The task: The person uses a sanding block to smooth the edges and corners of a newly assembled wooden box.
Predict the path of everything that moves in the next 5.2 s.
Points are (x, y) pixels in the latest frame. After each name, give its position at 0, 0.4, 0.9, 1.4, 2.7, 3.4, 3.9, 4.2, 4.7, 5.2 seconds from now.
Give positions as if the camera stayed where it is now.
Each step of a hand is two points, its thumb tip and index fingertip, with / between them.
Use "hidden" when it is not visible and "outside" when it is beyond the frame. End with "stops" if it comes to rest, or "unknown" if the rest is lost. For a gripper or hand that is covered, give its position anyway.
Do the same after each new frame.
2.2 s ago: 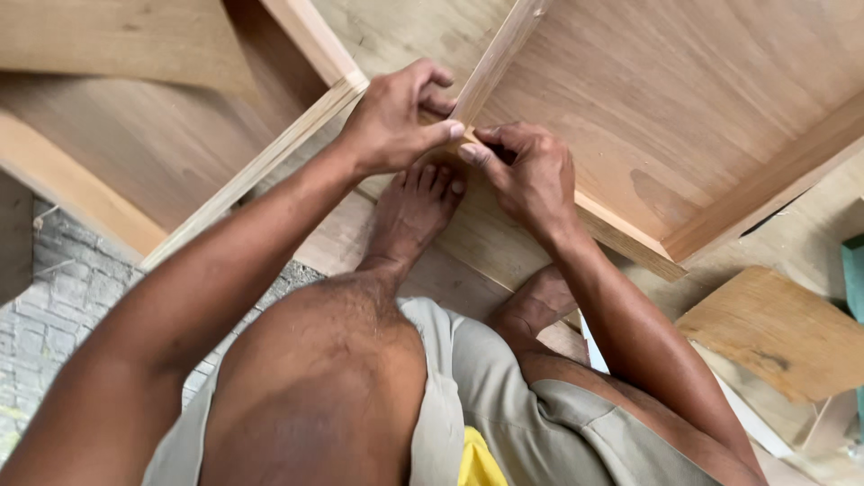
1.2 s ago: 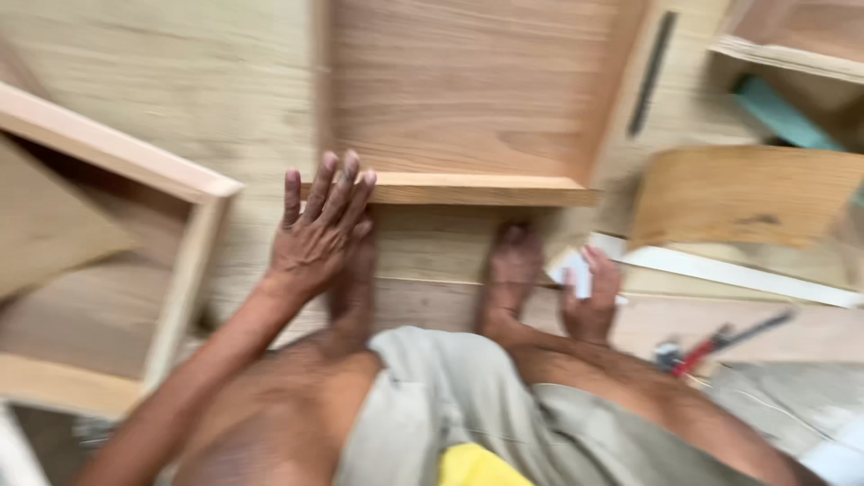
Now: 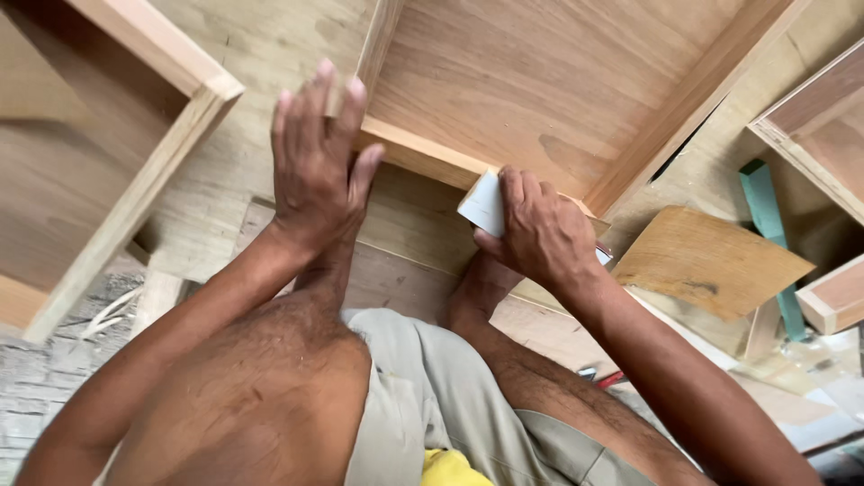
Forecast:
shallow wooden drawer box: (553, 61) (553, 61) (577, 31) (581, 18) (584, 11) (563, 30) (515, 32) (493, 32) (559, 50) outside
white sanding block: (513, 216) (409, 177) (398, 164) (431, 179) (394, 155) (589, 246) (633, 264) (478, 200) (532, 239) (408, 180)
left hand: (381, 142)/(354, 85) (370, 56)/(338, 56) (366, 79)/(356, 39) (371, 68)/(362, 36) (359, 59)/(356, 20) (357, 64)/(345, 32) unknown
right hand: (476, 235)/(516, 188) (375, 188)/(404, 145) (356, 179)/(397, 131) (384, 190)/(431, 150) (351, 164)/(388, 124) (530, 243)/(576, 209) (572, 266)/(612, 234) (451, 220)/(493, 177) (497, 242)/(537, 210) (374, 192)/(413, 148)

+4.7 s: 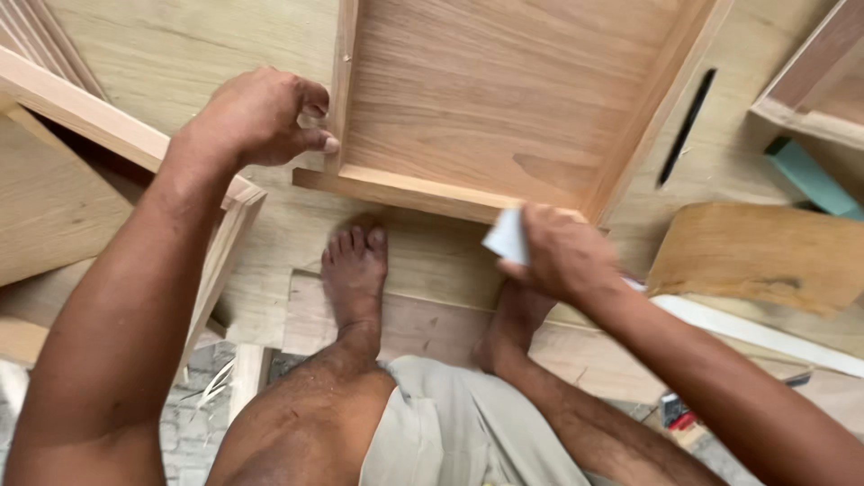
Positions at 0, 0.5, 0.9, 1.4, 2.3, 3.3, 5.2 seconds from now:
shallow wooden drawer box: (506, 74) (545, 21) (535, 19) (542, 5) (514, 46) (459, 80) outside
white sanding block: (533, 250) (391, 215) (378, 201) (378, 198) (537, 236) (659, 277) (596, 314)
left hand: (331, 135)/(317, 109) (341, 130)/(329, 101) (348, 130)/(329, 104) (347, 129)/(332, 103) (332, 129)/(326, 107) (355, 186)/(351, 183) (368, 214)/(358, 211)
right hand: (499, 258)/(536, 221) (371, 230)/(400, 186) (361, 217)/(397, 180) (352, 214)/(378, 173) (496, 246)/(532, 204) (618, 282)/(662, 257) outside

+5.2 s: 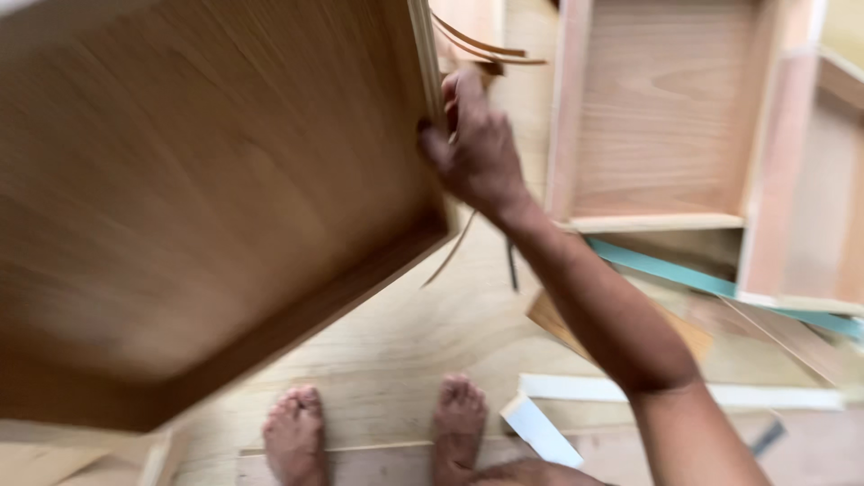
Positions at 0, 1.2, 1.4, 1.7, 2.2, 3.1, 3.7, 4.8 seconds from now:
shallow wooden drawer box: (203, 189) (323, 266) (357, 286) (346, 285) (334, 255) (368, 319) stops
thin wood veneer strip: (455, 247) (417, 415) (421, 417) (431, 409) (433, 471) (443, 424) (393, 428) (380, 376)
left hand: (308, 396)/(302, 396) (306, 411)/(301, 407) (328, 389)/(319, 386) (429, 431)/(416, 385) (372, 422)/(385, 393) (292, 391)/(331, 351) (354, 441)/(367, 417) (373, 382)/(379, 370)
right hand: (427, 130)/(443, 108) (416, 421)/(418, 427) (411, 423)/(416, 425) (421, 425)/(429, 431) (449, 469)/(446, 461) (429, 435)/(440, 436) (450, 430)/(450, 428) (497, 352)/(500, 357)

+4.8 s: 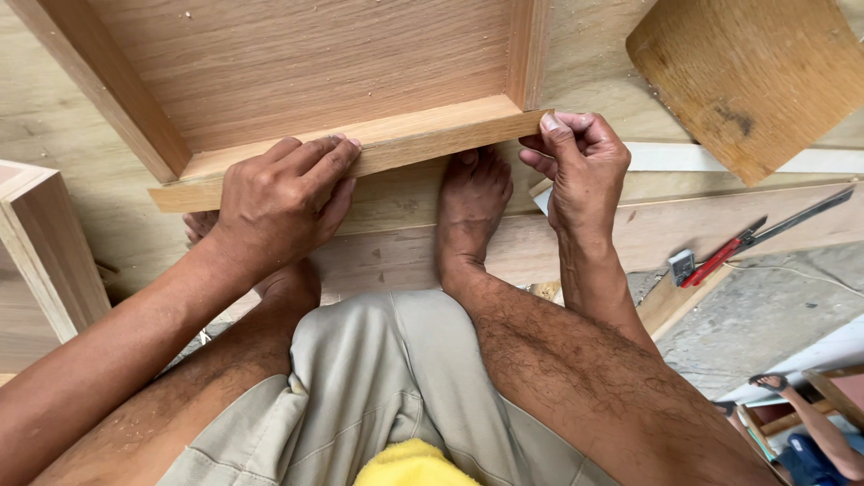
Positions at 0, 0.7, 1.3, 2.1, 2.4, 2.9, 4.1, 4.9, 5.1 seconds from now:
thin wood veneer strip: (358, 157) (352, 158) (351, 159) (351, 159) (347, 156) (348, 156) (347, 159) (321, 174) (310, 177)
left hand: (346, 173)/(352, 155) (347, 175)/(351, 156) (345, 174)/(348, 158) (339, 172)/(340, 156) (338, 170)/(337, 149) (334, 169)/(335, 146) (344, 169)/(343, 147) (347, 162)/(338, 159) (343, 172)/(338, 147)
right hand: (549, 115)/(551, 122) (548, 114)/(553, 118) (546, 116)/(551, 119) (539, 113)/(548, 118) (541, 111)/(549, 117) (546, 110)/(553, 116) (529, 120)/(548, 91) (533, 117)/(527, 119) (521, 124)/(538, 135)

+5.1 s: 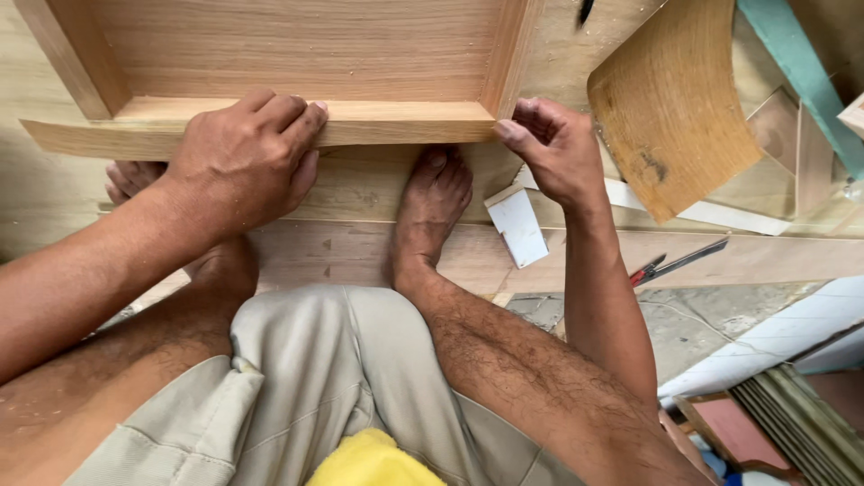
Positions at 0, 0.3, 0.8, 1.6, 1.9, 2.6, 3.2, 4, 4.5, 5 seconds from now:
thin wood veneer strip: (277, 135) (305, 120) (269, 122) (279, 125) (273, 123) (263, 126) (245, 130) (232, 124) stops
left hand: (315, 137)/(314, 108) (278, 139)/(282, 111) (217, 124)/(200, 111) (117, 118)/(76, 94) (122, 120)/(79, 95) (119, 119)/(81, 95) (111, 118)/(71, 97) (145, 123)/(66, 69) (151, 121)/(103, 79) (126, 107)/(61, 52)
right hand: (501, 120)/(515, 134) (549, 99)/(552, 85) (309, 133)/(310, 111) (203, 130)/(185, 121) (205, 134)/(190, 119) (211, 135)/(193, 120) (177, 150)/(117, 122) (183, 126)/(191, 104) (185, 121)/(189, 102) (204, 68)/(218, 84)

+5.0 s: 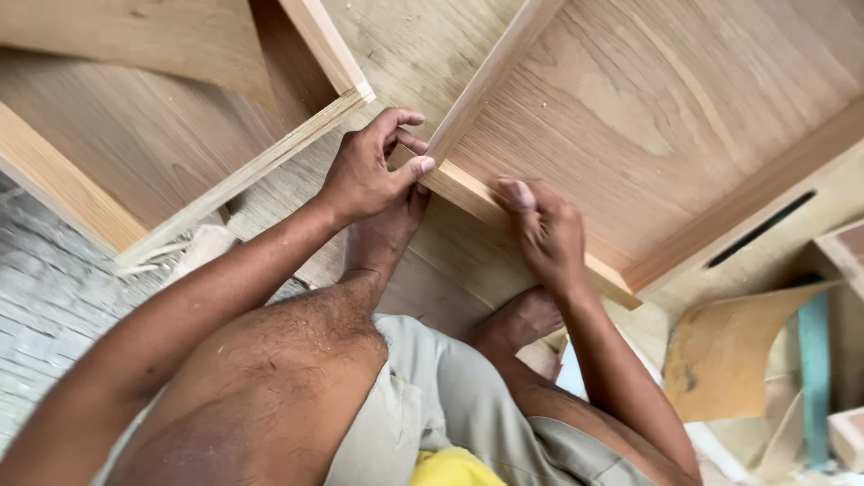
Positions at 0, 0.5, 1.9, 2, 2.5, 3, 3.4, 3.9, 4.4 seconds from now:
white sanding block: (574, 371) (574, 371) (604, 340) (609, 321) (597, 303) (641, 342) (483, 220) (459, 163) (456, 145)
thin wood veneer strip: (506, 221) (541, 243) (511, 164) stops
left hand: (432, 167)/(425, 121) (484, 205)/(497, 197) (580, 266)/(594, 262) (567, 263)/(586, 258) (558, 265)/(584, 257) (500, 207)/(531, 191) (429, 155)/(443, 112) (396, 136)/(399, 99) (396, 137)/(412, 105)
right hand: (509, 184)/(494, 188) (572, 293)/(591, 280) (573, 331)/(635, 310) (580, 313)/(631, 297) (564, 313)/(615, 304) (608, 343)/(649, 311) (449, 222)/(501, 195) (415, 165)/(475, 144) (406, 155)/(467, 131)

